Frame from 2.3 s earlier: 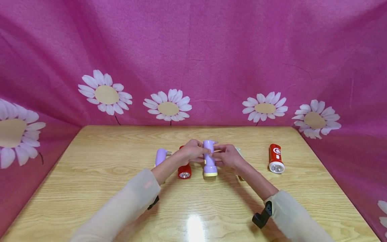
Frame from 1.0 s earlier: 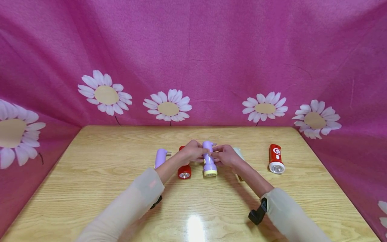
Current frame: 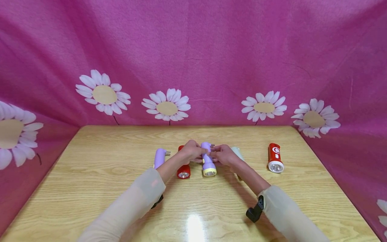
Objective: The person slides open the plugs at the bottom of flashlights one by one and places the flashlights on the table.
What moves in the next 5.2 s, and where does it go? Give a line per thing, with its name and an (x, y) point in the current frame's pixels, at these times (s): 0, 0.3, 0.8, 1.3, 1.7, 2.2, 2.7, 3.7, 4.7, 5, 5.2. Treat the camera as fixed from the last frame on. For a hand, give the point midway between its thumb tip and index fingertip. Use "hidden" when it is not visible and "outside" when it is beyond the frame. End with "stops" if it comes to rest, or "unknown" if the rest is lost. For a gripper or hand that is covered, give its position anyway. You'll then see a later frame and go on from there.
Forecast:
right hand: (210, 151) (210, 151) (210, 151) (210, 151) (211, 151) (211, 151) (211, 151) (211, 151) (228, 140) (232, 141) (235, 141)

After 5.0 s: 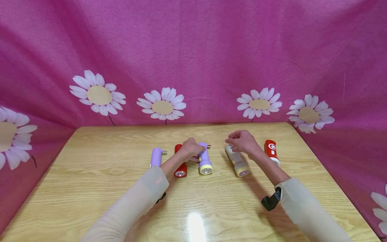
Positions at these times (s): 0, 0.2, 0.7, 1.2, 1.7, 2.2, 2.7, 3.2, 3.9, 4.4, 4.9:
pale green flashlight with yellow rim: (237, 161) (237, 161) (237, 161) (237, 161) (237, 161) (237, 160) (237, 160) (236, 160) (234, 158) (233, 154) (231, 150)
left hand: (204, 148) (204, 148) (204, 148) (204, 148) (204, 148) (204, 148) (204, 147) (204, 147) (203, 148) (201, 141) (205, 130)
right hand: (228, 138) (231, 138) (236, 142) (236, 147) (234, 151) (233, 153) (233, 153) (232, 153) (230, 150) (230, 147) (229, 143)

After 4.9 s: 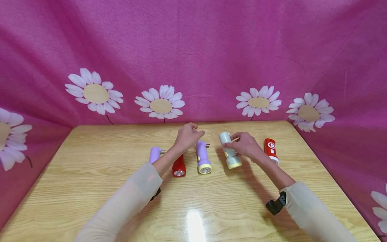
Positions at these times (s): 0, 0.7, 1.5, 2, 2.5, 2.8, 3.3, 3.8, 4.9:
left hand: (203, 129) (214, 128) (222, 131) (223, 130) (226, 132) stops

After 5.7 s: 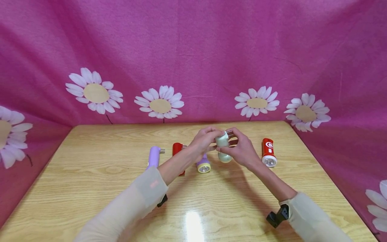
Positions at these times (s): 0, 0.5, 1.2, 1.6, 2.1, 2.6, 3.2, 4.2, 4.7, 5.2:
left hand: (225, 132) (225, 136) (227, 135) (227, 136) (228, 140) (226, 140) (228, 144) (227, 146) stops
right hand: (221, 140) (222, 139) (226, 141) (228, 143) (230, 141) (229, 141) (230, 145) stops

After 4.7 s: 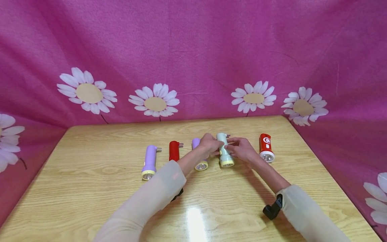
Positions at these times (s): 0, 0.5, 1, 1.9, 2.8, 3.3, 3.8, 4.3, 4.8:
right hand: (226, 143) (226, 143) (225, 143) (225, 143) (225, 144) (225, 144) (226, 144) (234, 139) (246, 135)

